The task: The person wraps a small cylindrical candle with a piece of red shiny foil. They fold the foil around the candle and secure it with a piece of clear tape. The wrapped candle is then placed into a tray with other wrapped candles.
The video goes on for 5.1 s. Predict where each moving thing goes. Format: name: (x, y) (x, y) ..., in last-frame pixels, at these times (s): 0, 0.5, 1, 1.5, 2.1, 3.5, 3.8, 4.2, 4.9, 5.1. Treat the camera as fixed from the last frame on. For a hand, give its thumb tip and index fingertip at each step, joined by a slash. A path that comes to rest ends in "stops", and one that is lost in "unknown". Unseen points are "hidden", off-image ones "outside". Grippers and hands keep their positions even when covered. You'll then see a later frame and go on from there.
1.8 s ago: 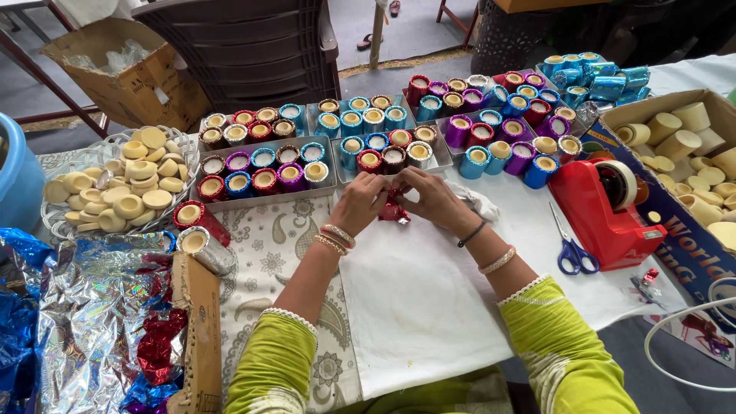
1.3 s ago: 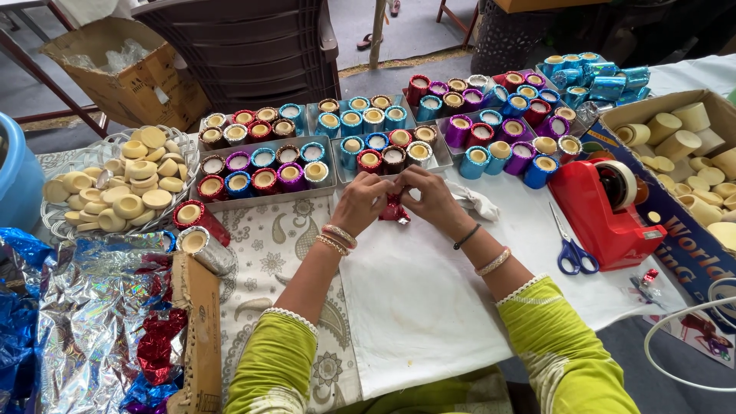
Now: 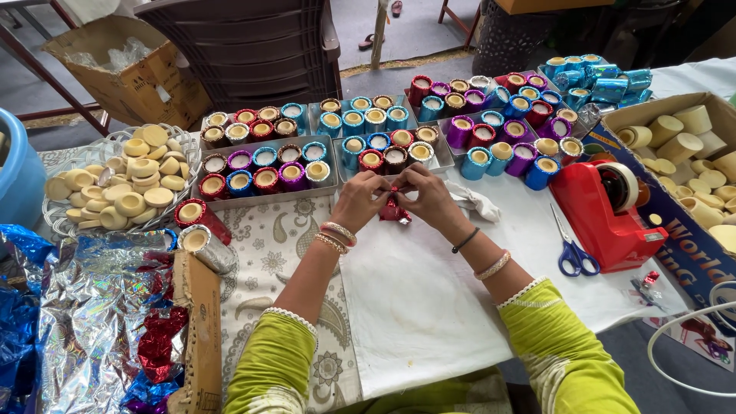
piece of clear tape: hidden hidden hidden hidden hidden (650, 235) (647, 236) (608, 263) (391, 190) (391, 191)
left hand: (388, 193)/(387, 188) (386, 197)/(386, 194) (382, 198)/(394, 184) (385, 210)/(394, 195) (386, 217)/(392, 191) stops
right hand: (396, 195)/(396, 186) (399, 201)/(395, 191) (404, 209)/(397, 200) (410, 202)/(401, 196) (549, 208)/(545, 196) (661, 234)/(676, 227) (652, 242)/(655, 242) (611, 259)/(608, 259) (393, 191)/(398, 191) (391, 191)/(396, 192)

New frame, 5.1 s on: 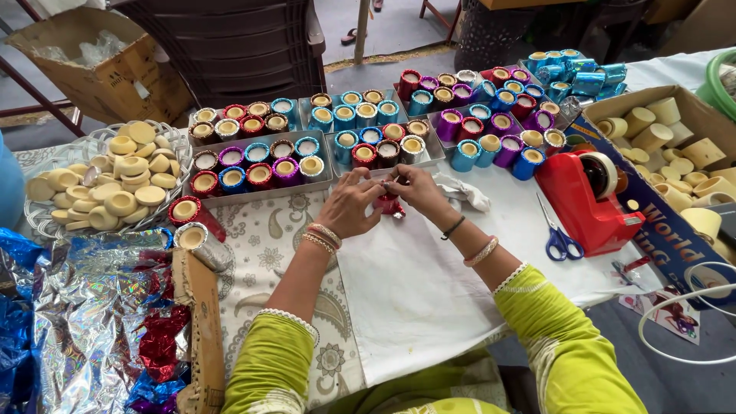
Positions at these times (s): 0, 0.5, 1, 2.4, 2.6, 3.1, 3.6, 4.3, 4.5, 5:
red foil-wrapped candle: (388, 201) (389, 200) (391, 199) (384, 178) (382, 187) (382, 192) (389, 196) stops
left hand: (379, 209)/(386, 189) (378, 209)/(382, 189) (377, 210)/(385, 185) (385, 196)/(372, 169) (385, 200)/(377, 169) (380, 195)/(378, 167) (388, 199)/(386, 170) (379, 192)/(380, 167) (383, 195)/(394, 173) (391, 189)/(389, 184)
right hand: (385, 184)/(389, 185) (385, 188)/(392, 171) (396, 188)/(401, 175) (389, 196)/(394, 158) (391, 198)/(392, 164) (390, 199)/(385, 182) (400, 178)/(409, 168) (393, 194)/(397, 169) (393, 192)/(397, 172) (397, 193)/(396, 177)

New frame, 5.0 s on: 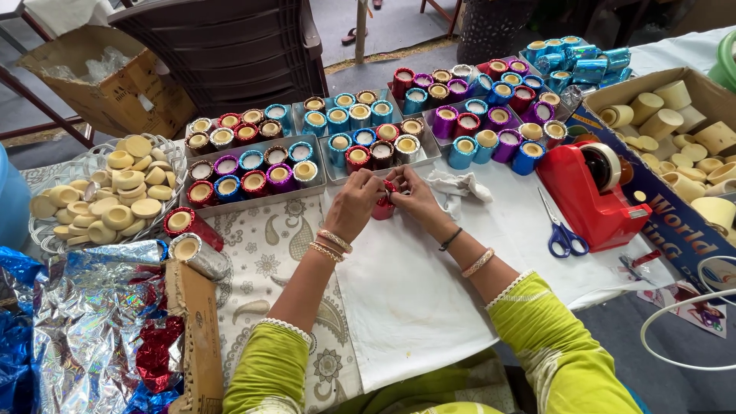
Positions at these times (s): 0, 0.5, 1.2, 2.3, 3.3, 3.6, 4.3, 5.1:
left hand: (381, 193)/(379, 187) (382, 192)/(380, 189) (381, 196)/(377, 189) (373, 211)/(375, 199) (381, 214)/(376, 205) (381, 213)/(377, 204) (381, 212)/(378, 205) (375, 209)/(379, 203)
right hand: (392, 195)/(390, 179) (389, 193)/(386, 179) (389, 210)/(386, 204) (388, 211)/(387, 204) (388, 210)/(388, 204) (392, 216)/(387, 207) (387, 197)/(385, 190) (391, 181)/(387, 176)

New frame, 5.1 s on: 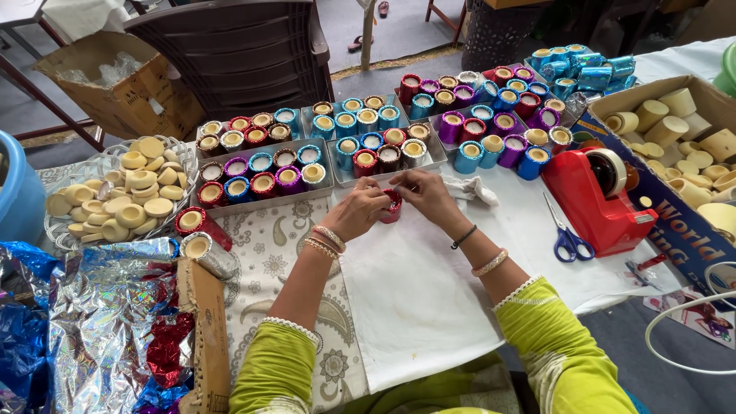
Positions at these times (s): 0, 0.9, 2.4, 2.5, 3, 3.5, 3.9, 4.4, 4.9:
left hand: (382, 212)/(386, 207) (383, 205)/(386, 189) (385, 204)/(388, 186) (385, 206)/(389, 185) (383, 206)/(391, 188) (385, 207)/(389, 189) (383, 208)/(390, 195) (385, 208)/(388, 190) (383, 207)/(394, 192)
right hand: (398, 185)/(394, 180) (398, 167)/(396, 170) (402, 203)/(394, 195) (404, 203)/(396, 196) (402, 199)/(394, 185) (401, 205)/(399, 199) (399, 203)/(393, 188) (405, 198)/(396, 179) (404, 199)/(398, 195)

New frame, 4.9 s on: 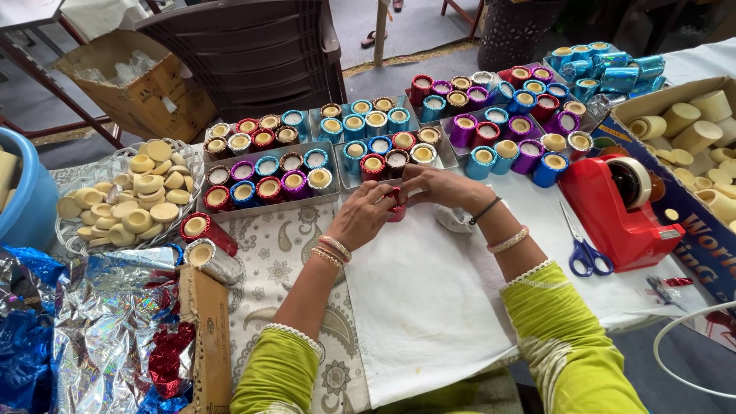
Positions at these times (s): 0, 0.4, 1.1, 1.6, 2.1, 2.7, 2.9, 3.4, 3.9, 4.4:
right hand: (408, 207)/(401, 203) (408, 210)/(396, 195) (396, 202)/(386, 185) (395, 192)/(395, 186) (396, 194)/(392, 184) (400, 174)/(403, 170) (400, 191)/(402, 185) (404, 211)/(396, 195) (402, 212)/(400, 205) (401, 211)/(395, 192)

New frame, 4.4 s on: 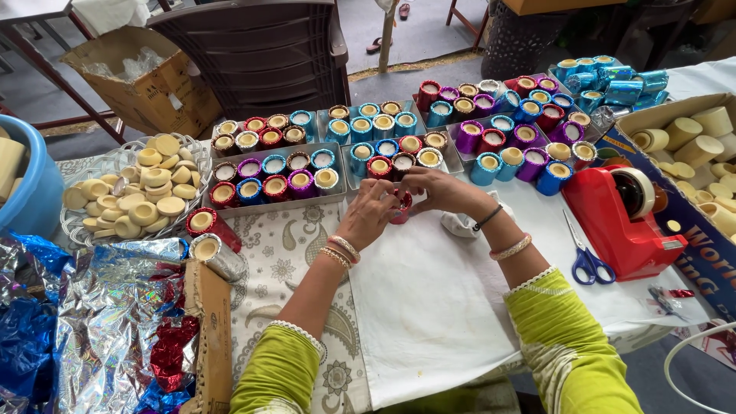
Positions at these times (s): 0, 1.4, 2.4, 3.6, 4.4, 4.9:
piece of clear tape: hidden hidden hidden (663, 230) (670, 245) (555, 237)
right hand: (408, 214)/(402, 195) (410, 216)/(405, 207) (450, 205)/(448, 195) (662, 230)/(672, 227) (671, 248)/(679, 247) (558, 243)/(555, 235)

